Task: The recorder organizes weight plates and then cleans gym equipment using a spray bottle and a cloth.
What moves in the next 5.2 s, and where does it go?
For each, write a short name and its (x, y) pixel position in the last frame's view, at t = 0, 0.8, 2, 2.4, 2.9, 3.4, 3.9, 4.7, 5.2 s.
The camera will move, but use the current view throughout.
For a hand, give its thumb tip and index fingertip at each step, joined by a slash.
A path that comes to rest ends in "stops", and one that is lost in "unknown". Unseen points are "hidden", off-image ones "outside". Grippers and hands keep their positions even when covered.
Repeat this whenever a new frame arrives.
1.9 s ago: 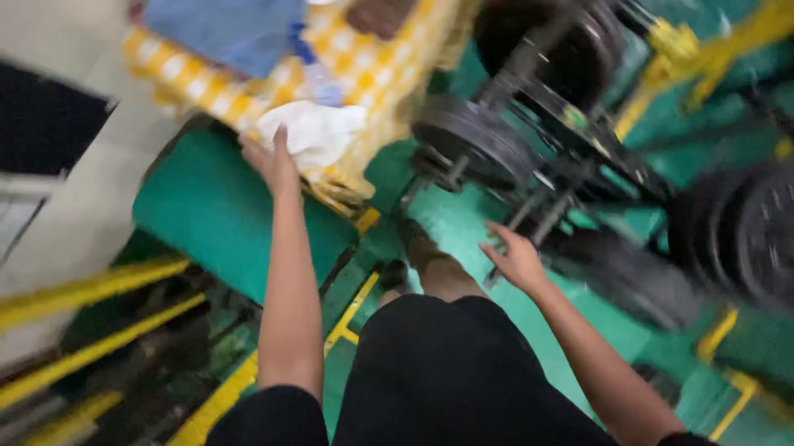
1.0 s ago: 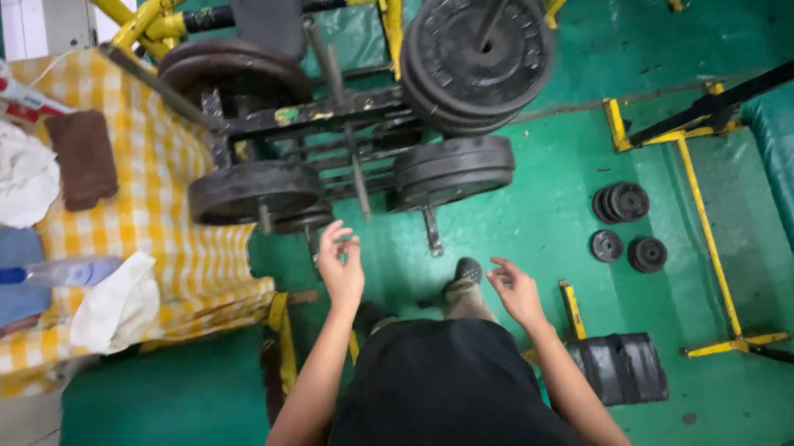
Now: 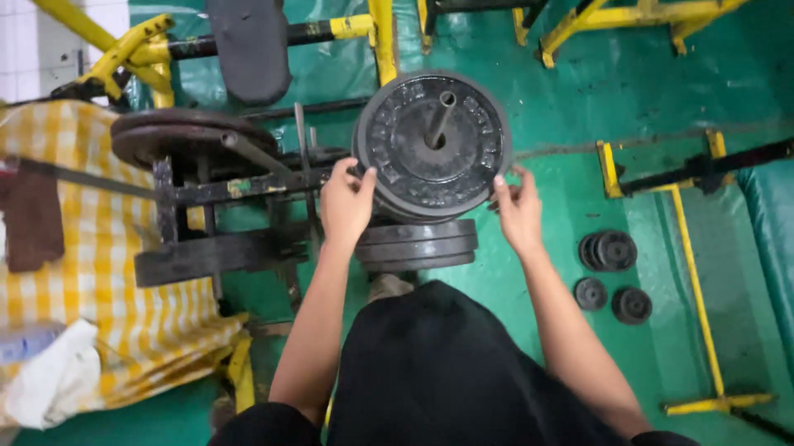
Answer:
large black weight plate: (434, 140) (432, 149) (431, 153) (437, 150) (434, 151) (437, 148) (457, 121) (540, 269) (636, 339)
left hand: (373, 172)/(355, 164) (367, 135)/(352, 138) (363, 146)/(352, 169) (397, 194)/(405, 204) (401, 177)/(388, 171) (392, 168)/(381, 166) (391, 155)/(373, 145) (485, 226)/(469, 204) (609, 300)/(583, 296)
right hand: (499, 179)/(509, 166) (496, 128)/(504, 136) (498, 122)/(508, 135) (504, 115)/(513, 127) (499, 122)/(493, 130) (506, 125)/(500, 125) (556, 98)/(551, 89) (608, 359)/(628, 336) (712, 393)/(703, 378)

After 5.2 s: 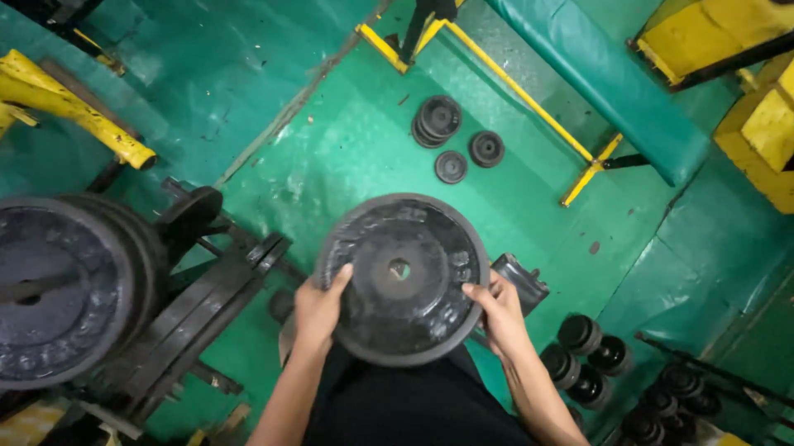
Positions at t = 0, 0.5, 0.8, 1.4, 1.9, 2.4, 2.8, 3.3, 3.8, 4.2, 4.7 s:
large black weight plate: (401, 276) (426, 245) (393, 167) (367, 155) (370, 181) (344, 173) (334, 145) (340, 160) (339, 160) (334, 155) (334, 155)
left hand: (347, 269)/(339, 271) (386, 232)/(377, 239) (354, 153)/(345, 161) (320, 158)/(321, 165) (319, 185)/(322, 198) (313, 183)/(315, 198) (306, 153)/(310, 169) (321, 175)/(319, 179) (324, 174)/(320, 182) (319, 155)/(315, 168) (314, 178)/(305, 184)
right hand: (465, 289)/(460, 274) (481, 259)/(477, 260) (448, 182)/(447, 177) (405, 130)/(410, 138) (400, 159)/(403, 169) (364, 146)/(368, 156) (360, 130)/(364, 140) (367, 151)/(373, 155) (364, 158)/(366, 159) (365, 143)/(365, 146) (398, 175)/(397, 173)

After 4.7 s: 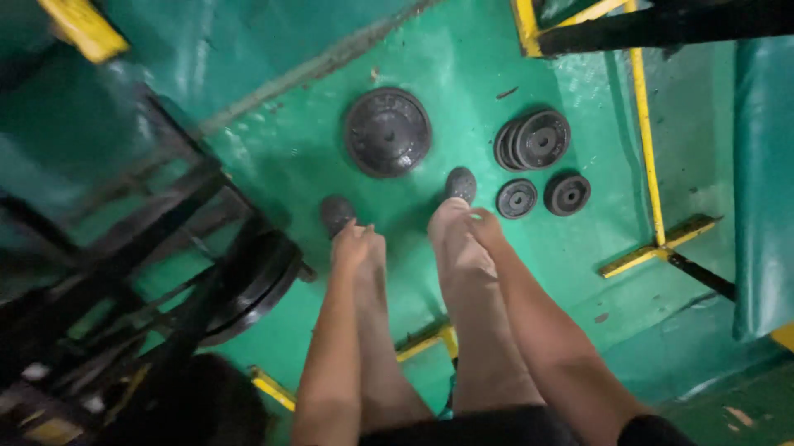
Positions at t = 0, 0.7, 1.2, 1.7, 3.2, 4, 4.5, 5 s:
left hand: (367, 219)/(348, 209) (363, 303)/(345, 289) (332, 388)/(313, 376) (294, 436)/(282, 421) outside outside outside outside
right hand: (468, 222)/(468, 216) (520, 297)/(523, 282) (547, 332)/(550, 316) (522, 347)/(523, 336) outside outside outside outside

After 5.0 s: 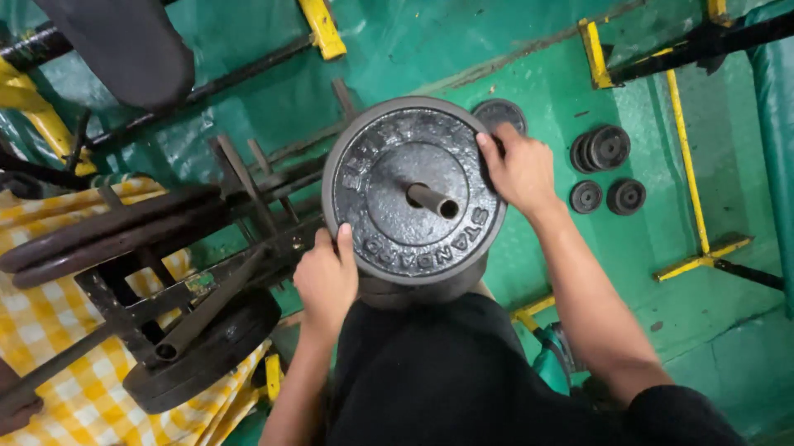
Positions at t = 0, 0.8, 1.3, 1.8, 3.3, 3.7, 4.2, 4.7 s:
large black weight plate: (414, 192) (413, 192) (412, 188) (415, 189) (414, 201) (414, 200) (413, 200) (432, 211)
left hand: (346, 228)/(334, 246) (341, 225)/(340, 238) (328, 187)/(318, 211) (357, 127)/(332, 141) (339, 171)/(323, 181) (347, 177)/(325, 178) (356, 191)/(330, 192) (345, 232)/(328, 228)
right hand: (479, 138)/(496, 144) (471, 132)/(496, 150) (489, 152)/(508, 172) (488, 182)/(508, 186) (505, 187)/(510, 188) (501, 201)/(510, 200) (483, 226)/(472, 222) (527, 237)/(524, 218)

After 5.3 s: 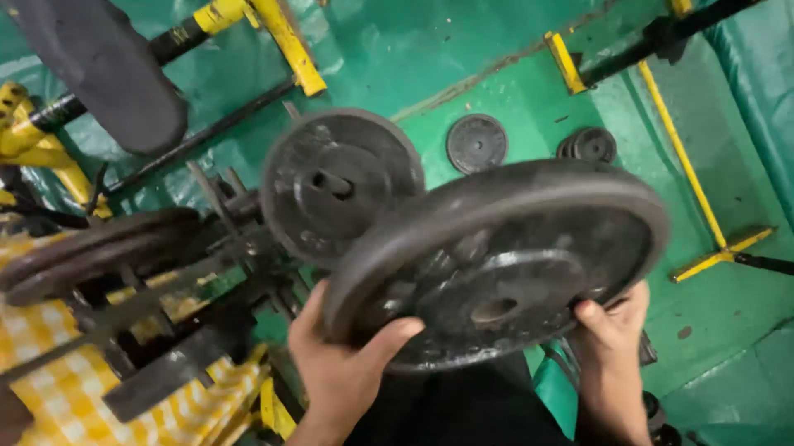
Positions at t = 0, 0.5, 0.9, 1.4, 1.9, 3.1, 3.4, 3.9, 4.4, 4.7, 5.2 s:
large black weight plate: (496, 273) (604, 298) (587, 290) (536, 222) (523, 197) (479, 147) (469, 106) (463, 126) (466, 121) stops
left hand: (411, 324)/(373, 275) (580, 279)/(554, 280) (551, 266)/(521, 281) (497, 203)/(484, 211) (482, 195)/(468, 203) (446, 155)/(443, 173) (445, 111)/(441, 120) (441, 142)/(436, 144) (445, 132)/(436, 140) (457, 129)/(444, 136) (446, 211)/(440, 221)
right hand: (582, 307)/(590, 255) (666, 314)/(647, 315) (646, 299)/(628, 307) (584, 215)/(584, 222) (558, 176)/(560, 191) (508, 126)/(512, 140) (495, 91)/(495, 104) (492, 127)/(493, 133) (495, 127)/(503, 132) (514, 118)/(517, 125) (538, 156)/(543, 159)

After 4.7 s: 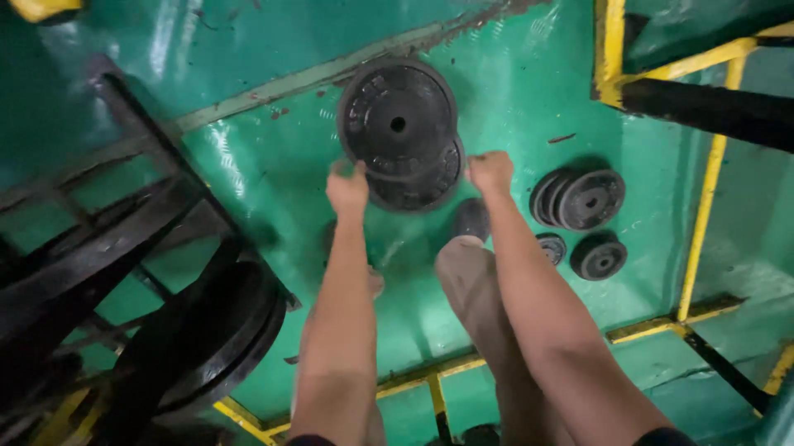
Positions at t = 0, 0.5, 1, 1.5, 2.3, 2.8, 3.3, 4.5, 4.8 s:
left hand: (363, 163)/(342, 163) (306, 338)/(308, 325) (156, 394)/(170, 362) (193, 394)/(189, 380) outside outside outside outside outside
right hand: (471, 158)/(473, 171) (482, 272)/(490, 271) (481, 330)/(480, 325) (469, 365)/(467, 350) outside/(474, 423) outside (204, 403)/(206, 370) (193, 419)/(192, 395) (188, 402)/(162, 394)

